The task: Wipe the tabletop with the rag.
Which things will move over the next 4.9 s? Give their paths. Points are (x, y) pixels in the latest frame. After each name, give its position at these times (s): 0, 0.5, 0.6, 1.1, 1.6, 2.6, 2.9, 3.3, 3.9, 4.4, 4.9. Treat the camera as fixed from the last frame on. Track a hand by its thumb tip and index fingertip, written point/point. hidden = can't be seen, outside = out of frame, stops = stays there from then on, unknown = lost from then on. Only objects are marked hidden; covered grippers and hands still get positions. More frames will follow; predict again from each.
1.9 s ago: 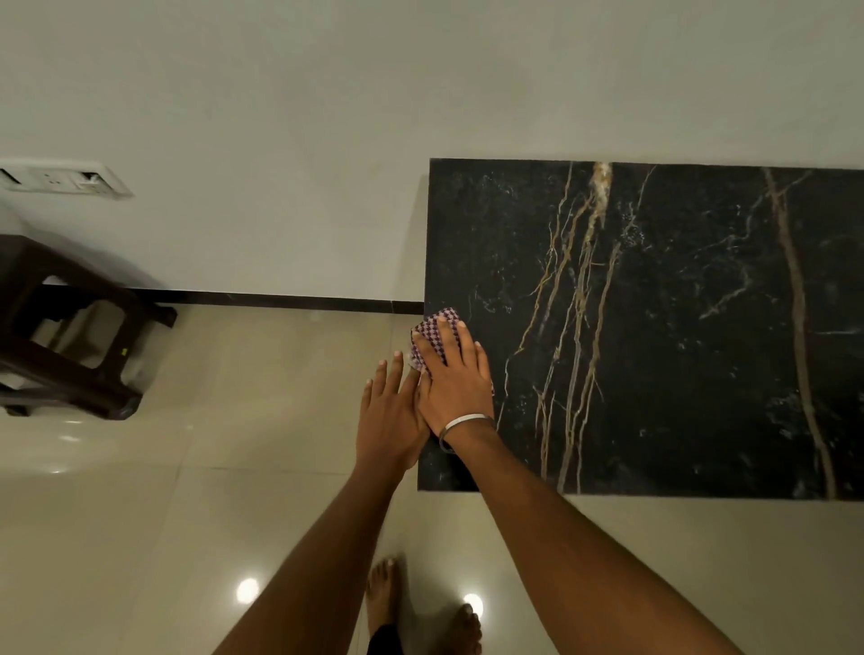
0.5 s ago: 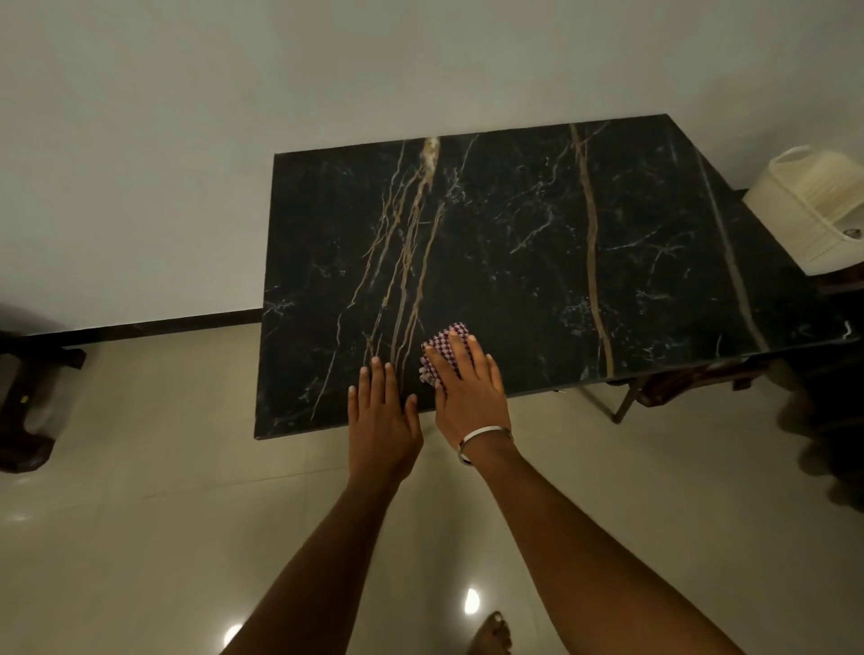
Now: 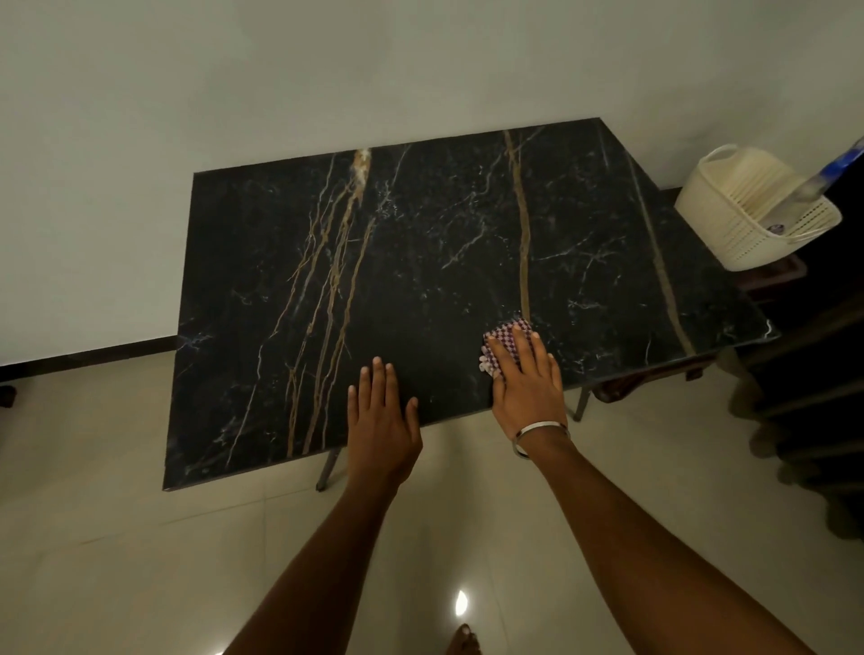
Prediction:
purple checkered rag: (506, 350) (571, 333) (584, 327) (653, 310) (723, 291) (686, 236) (665, 210) (636, 176) (590, 132) (579, 117) (544, 121)
left hand: (412, 397)/(383, 362) (495, 363)/(470, 329) (517, 355)/(493, 321) (578, 323)/(554, 289) (619, 298)/(594, 268) (640, 262)/(618, 235) (623, 235)/(604, 210) (608, 211)/(593, 187) (589, 173)/(574, 153) (567, 163)/(555, 143) (528, 162)/(514, 143)
right hand: (500, 375)/(497, 336) (562, 357)/(564, 318) (574, 354)/(578, 315) (642, 332)/(648, 296) (713, 315)/(716, 283) (678, 259)/(676, 230) (657, 228)/(654, 203) (629, 192)/(626, 168) (586, 148)/(581, 127) (576, 132)/(572, 111) (537, 137)/(534, 114)

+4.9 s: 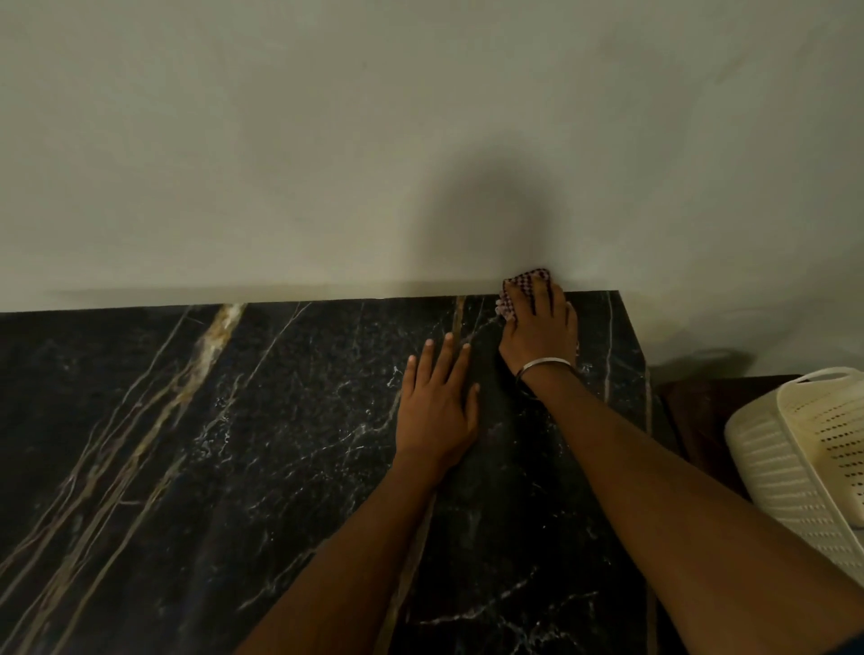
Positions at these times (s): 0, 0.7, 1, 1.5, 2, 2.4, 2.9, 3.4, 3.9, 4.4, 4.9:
purple checkered rag: (525, 296) (367, 304) (306, 306) (227, 308) (99, 309) (10, 316) outside outside outside outside outside
left hand: (472, 382)/(460, 339) (306, 354)/(298, 315) (254, 345)/(246, 306) (174, 342)/(169, 304) (56, 341)/(59, 306) outside outside outside outside outside outside
right hand: (510, 320)/(512, 280) (355, 329)/(359, 287) (290, 329)/(295, 289) (215, 334)/(220, 294) (79, 334)/(91, 298) outside/(3, 304) outside outside outside outside outside

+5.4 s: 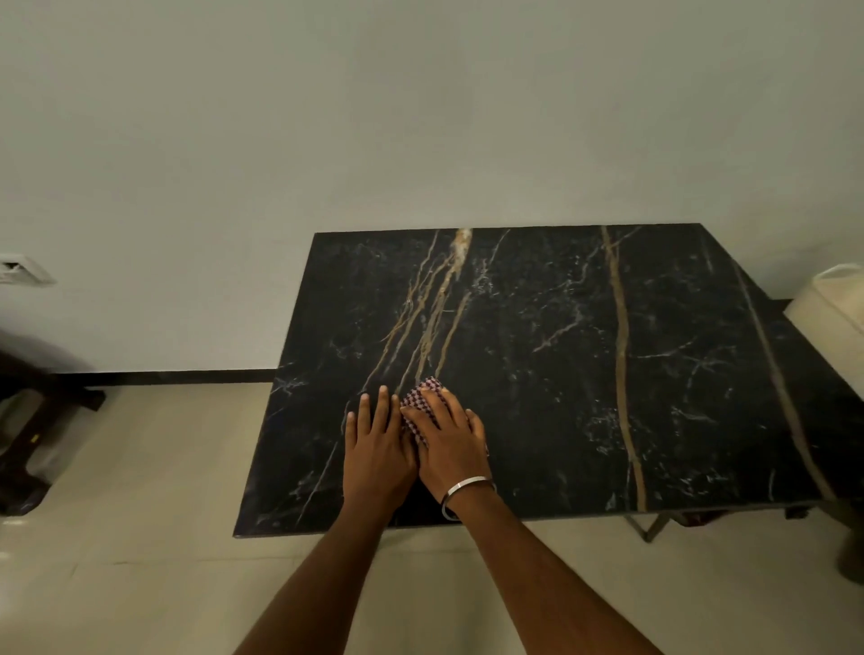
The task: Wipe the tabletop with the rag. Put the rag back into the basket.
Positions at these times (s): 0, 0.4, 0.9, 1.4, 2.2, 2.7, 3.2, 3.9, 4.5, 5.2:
purple checkered rag: (424, 406) (516, 383) (583, 356) (635, 331) (696, 290) (703, 304) (727, 281) (829, 244) outside (853, 314)
left hand: (417, 426)/(398, 389) (509, 400)/(491, 365) (573, 372)/(553, 340) (636, 341)/(613, 312) (684, 304)/(663, 279) (703, 297)/(665, 277) (715, 263)/(692, 260) (826, 244)/(802, 241) (861, 266)/(849, 258) (836, 302)/(826, 306)
right hand: (418, 432)/(411, 406) (512, 405)/(502, 381) (575, 377)/(566, 354) (633, 348)/(622, 330) (693, 301)/(683, 281) (704, 289)/(717, 285) (727, 266)/(730, 260) (842, 232)/(841, 239) outside (851, 318)/outside

